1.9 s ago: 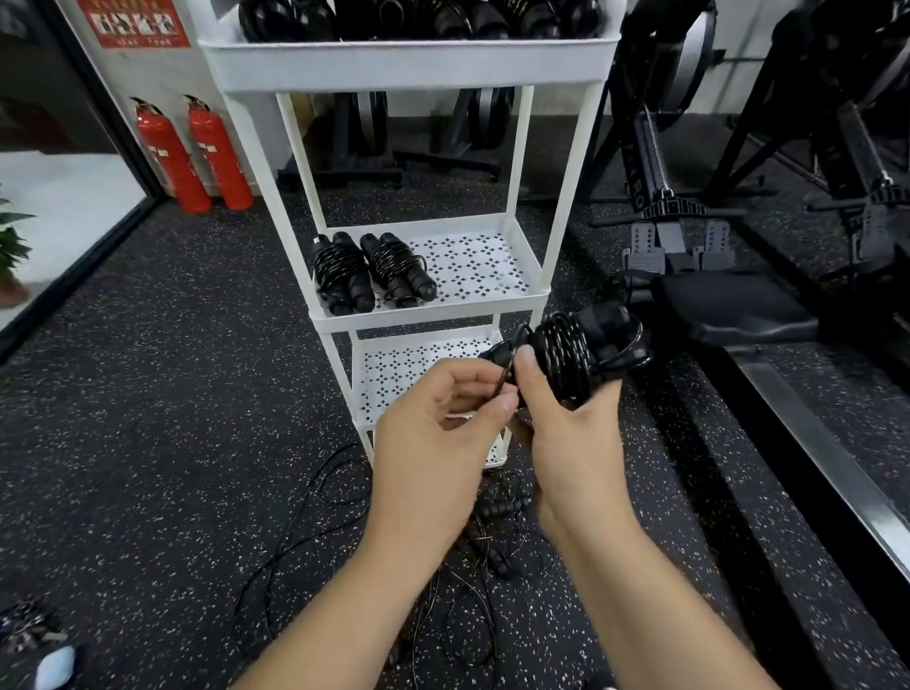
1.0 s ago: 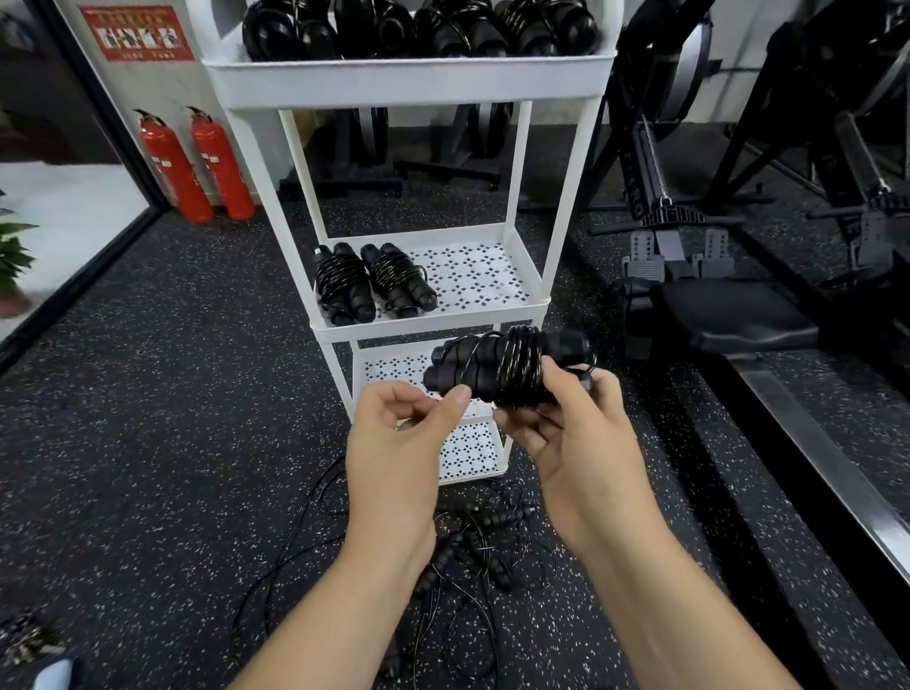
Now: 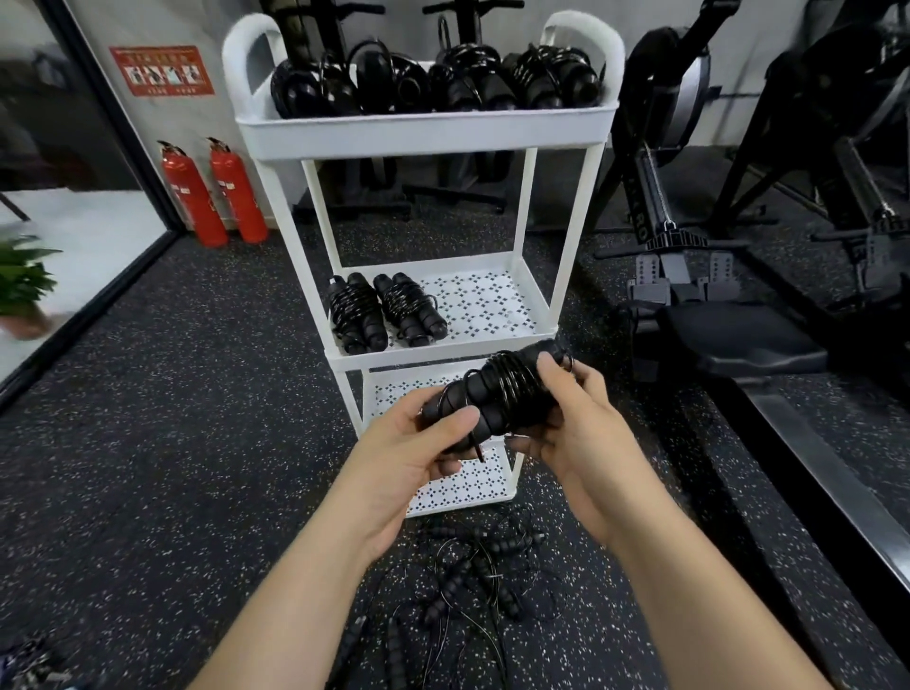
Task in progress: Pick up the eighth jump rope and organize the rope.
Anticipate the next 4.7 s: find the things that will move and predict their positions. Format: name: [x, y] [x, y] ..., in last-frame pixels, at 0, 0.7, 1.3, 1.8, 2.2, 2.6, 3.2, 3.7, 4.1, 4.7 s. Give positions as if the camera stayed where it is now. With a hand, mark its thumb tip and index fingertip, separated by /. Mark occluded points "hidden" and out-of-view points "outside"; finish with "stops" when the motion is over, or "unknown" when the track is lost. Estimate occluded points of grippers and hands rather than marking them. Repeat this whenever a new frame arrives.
coiled black jump rope: [498, 394] [470, 271] [455, 300] [455, 299] [447, 299] [443, 297] [449, 291] [441, 299] [453, 298] [441, 298]
left hand: [477, 417]/[468, 396] [470, 304]/[437, 276] [423, 289]/[411, 283] [434, 284]/[415, 275] [434, 301]/[421, 273] [416, 294]/[407, 281] [412, 318]/[404, 299] [425, 315]/[420, 292] [428, 318]/[419, 294] [407, 320]/[391, 298]
right hand: [538, 360]/[541, 359] [458, 259]/[477, 247] [451, 283]/[469, 291] [469, 284]/[482, 294] [443, 317]/[466, 293] [435, 333]/[460, 289] [453, 331]/[449, 281] [447, 322]/[443, 303] [446, 305]/[474, 274] [437, 312]/[448, 282]

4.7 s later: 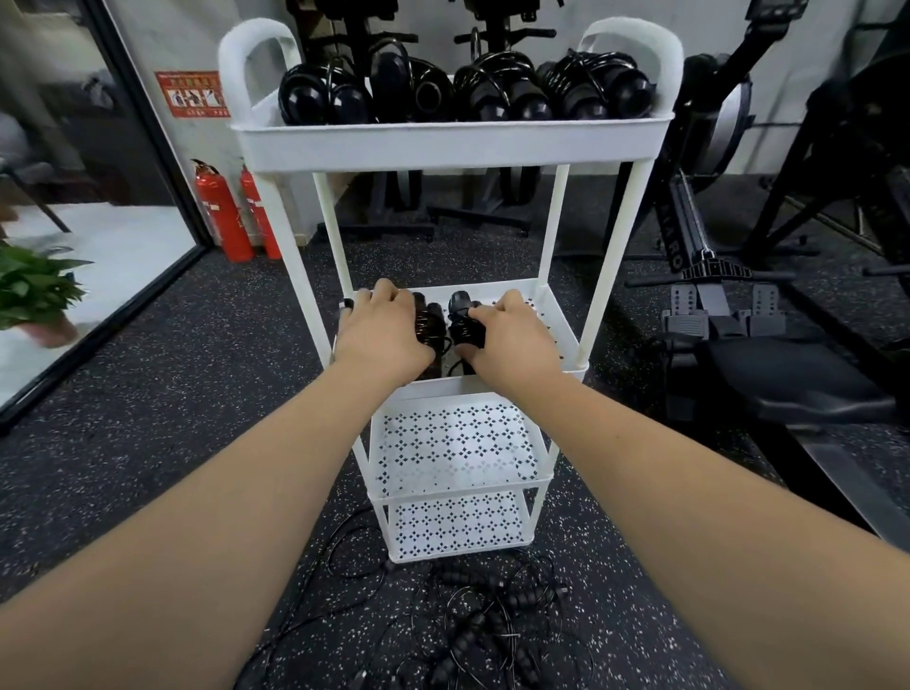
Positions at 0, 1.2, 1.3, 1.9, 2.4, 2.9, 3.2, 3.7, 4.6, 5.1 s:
coiled black jump rope: [465, 327] [467, 328] [468, 329] [487, 327] [477, 303] [512, 407] [570, 481] [581, 520] [541, 595] [572, 563]
left hand: [427, 350]/[410, 326] [473, 309]/[455, 279] [482, 304]/[463, 301] [498, 331]/[490, 281] [492, 303]/[471, 263] [494, 428]/[484, 372] [554, 498]/[559, 443] [391, 522]/[429, 446] [530, 517]/[504, 437] [564, 634]/[508, 437]
right hand: [460, 343]/[473, 310] [470, 350]/[474, 324] [467, 355]/[479, 327] [577, 293]/[627, 252] [605, 316]/[629, 298] [542, 483]/[533, 487] [553, 532]/[526, 515] [584, 529]/[599, 553] [546, 614]/[569, 619] [600, 579]/[582, 582]

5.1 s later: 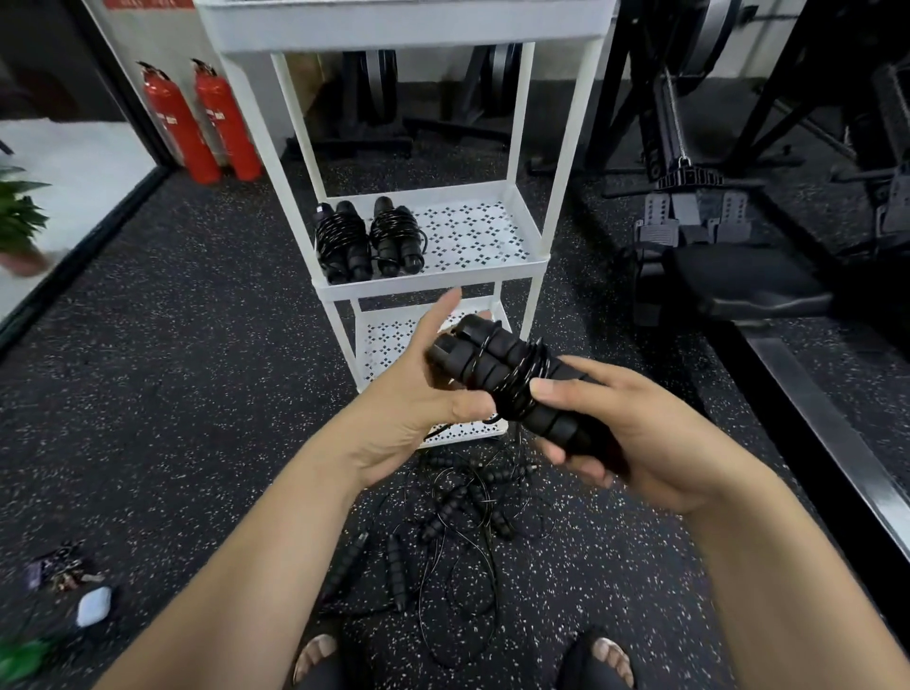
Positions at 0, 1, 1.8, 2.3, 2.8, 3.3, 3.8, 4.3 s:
coiled black jump rope: [518, 384] [515, 399] [568, 350] [501, 467] [514, 356] [547, 365] [476, 456] [528, 347]
left hand: [507, 422]/[472, 302] [502, 461]/[519, 344] [513, 406]/[501, 441] [478, 392]/[462, 396] [472, 388]/[478, 409] [510, 408]/[500, 429] [468, 388]/[451, 398] [516, 393]/[509, 429]
right hand: [535, 386]/[527, 402] [522, 387]/[505, 408] [544, 385]/[598, 346] [527, 519]/[531, 454] [532, 408]/[552, 366] [537, 408]/[578, 370] [522, 511]/[512, 447] [534, 380]/[560, 351]

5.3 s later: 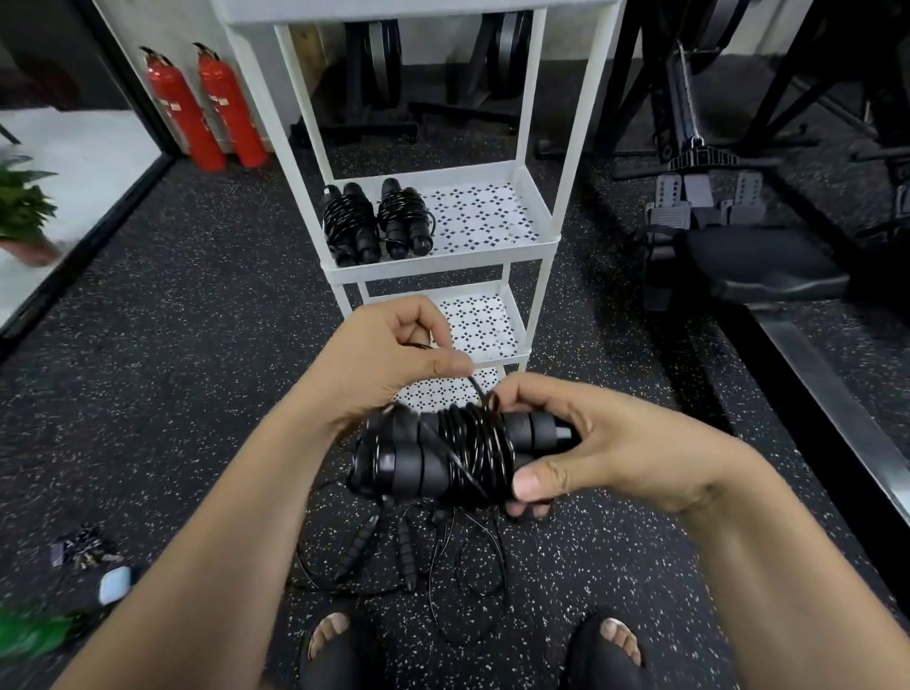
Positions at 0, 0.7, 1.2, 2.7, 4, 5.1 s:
coiled black jump rope: [464, 454] [491, 358] [534, 290] [545, 295] [522, 321] [457, 216]
left hand: [476, 366]/[447, 349] [465, 355]/[478, 350] [492, 346]/[520, 375] [526, 356]/[528, 370] [476, 327]/[488, 323] [400, 237]/[398, 210]
right hand: [514, 488]/[489, 434] [520, 404]/[506, 368] [559, 315]/[550, 309] [536, 337]/[546, 322] [513, 347]/[526, 338] [455, 222]/[487, 233]

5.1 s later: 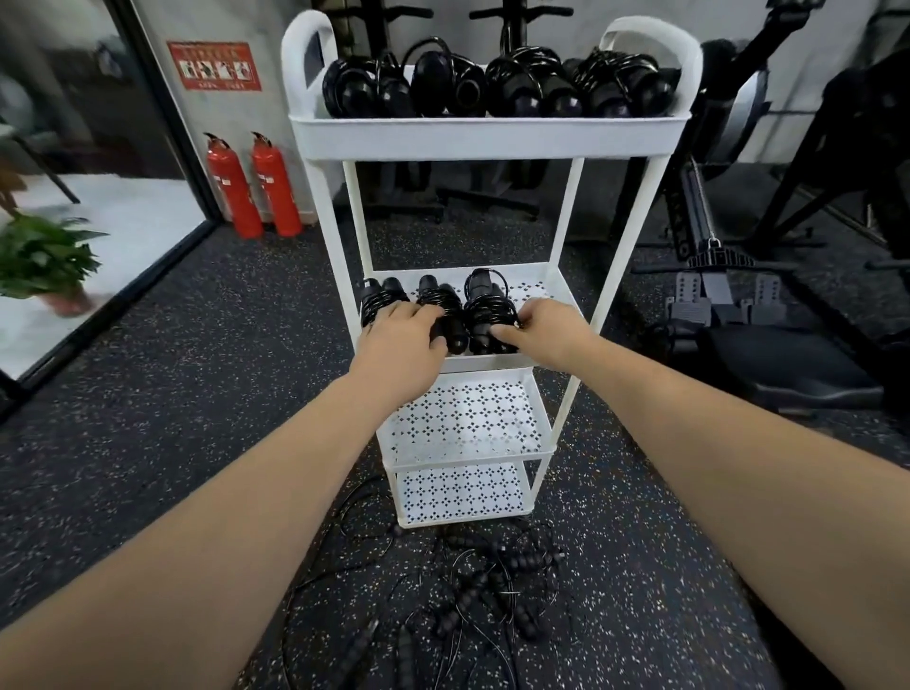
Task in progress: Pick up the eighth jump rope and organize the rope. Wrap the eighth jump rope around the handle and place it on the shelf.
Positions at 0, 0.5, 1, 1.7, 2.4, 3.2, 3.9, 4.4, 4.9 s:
loose black jump rope with foam handles: [405, 659] [405, 659] [405, 659] [416, 682] [530, 623] [643, 559] [539, 562] [534, 540] [572, 507]
left hand: [437, 336]/[437, 308] [448, 389]/[458, 377] [468, 570]/[476, 568] [405, 662]/[430, 657] [474, 647]/[477, 634] [452, 620]/[469, 622] [501, 481]/[508, 513] [503, 455]/[522, 450] [489, 584]/[512, 531]
right hand: [492, 324]/[523, 335] [527, 343]/[537, 317] [541, 568]/[543, 564] [495, 666]/[500, 668] [534, 657]/[538, 648] [627, 594]/[621, 578] [494, 558]/[498, 542] [493, 529]/[503, 533] [536, 517]/[539, 518]

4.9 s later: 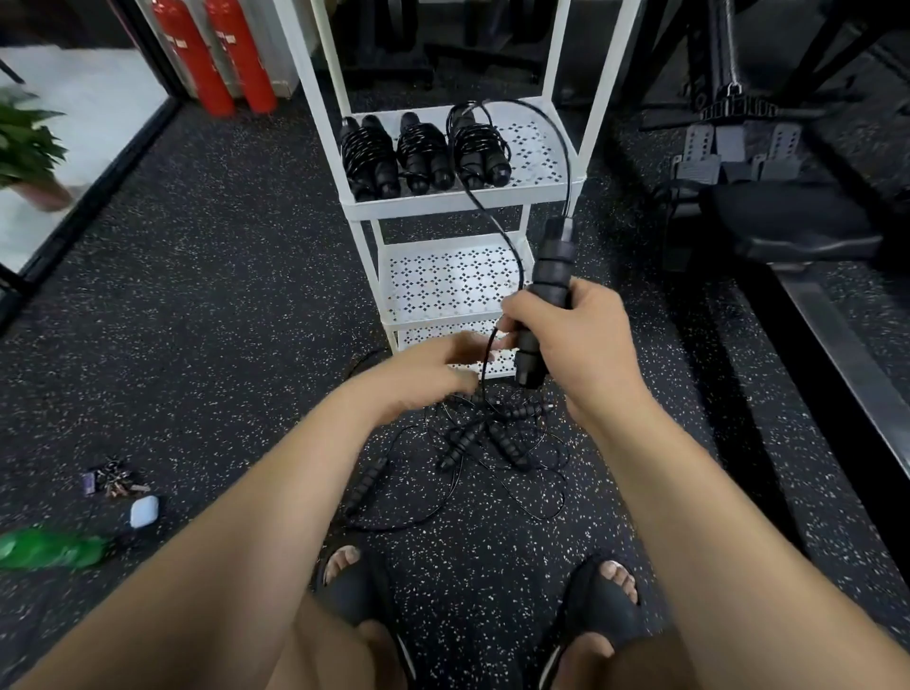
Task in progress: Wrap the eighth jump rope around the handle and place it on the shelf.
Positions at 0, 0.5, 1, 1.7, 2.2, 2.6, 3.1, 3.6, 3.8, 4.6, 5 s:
loose black jump rope with foam handles: [545, 302] [611, 269] [681, 272] [580, 333] [597, 309] [666, 279] [643, 302] [549, 330] [557, 324] [652, 295] [562, 331]
left hand: [475, 388]/[497, 350] [505, 430]/[501, 391] [493, 393]/[487, 411] [520, 340]/[534, 353] [526, 373]/[530, 368] [515, 362]/[507, 377] [518, 330]/[516, 379] [485, 367]/[502, 382] [478, 360]/[495, 374] [500, 333]/[501, 349] [498, 346]/[505, 357]
right hand: [512, 313]/[515, 312] [560, 271]/[578, 272] [629, 252]/[650, 256] [528, 322]/[542, 326] [548, 299]/[558, 302] [611, 261]/[625, 263] [570, 281]/[589, 283] [513, 337]/[520, 349] [519, 334]/[518, 338] [583, 267]/[606, 278] [521, 307]/[528, 335]

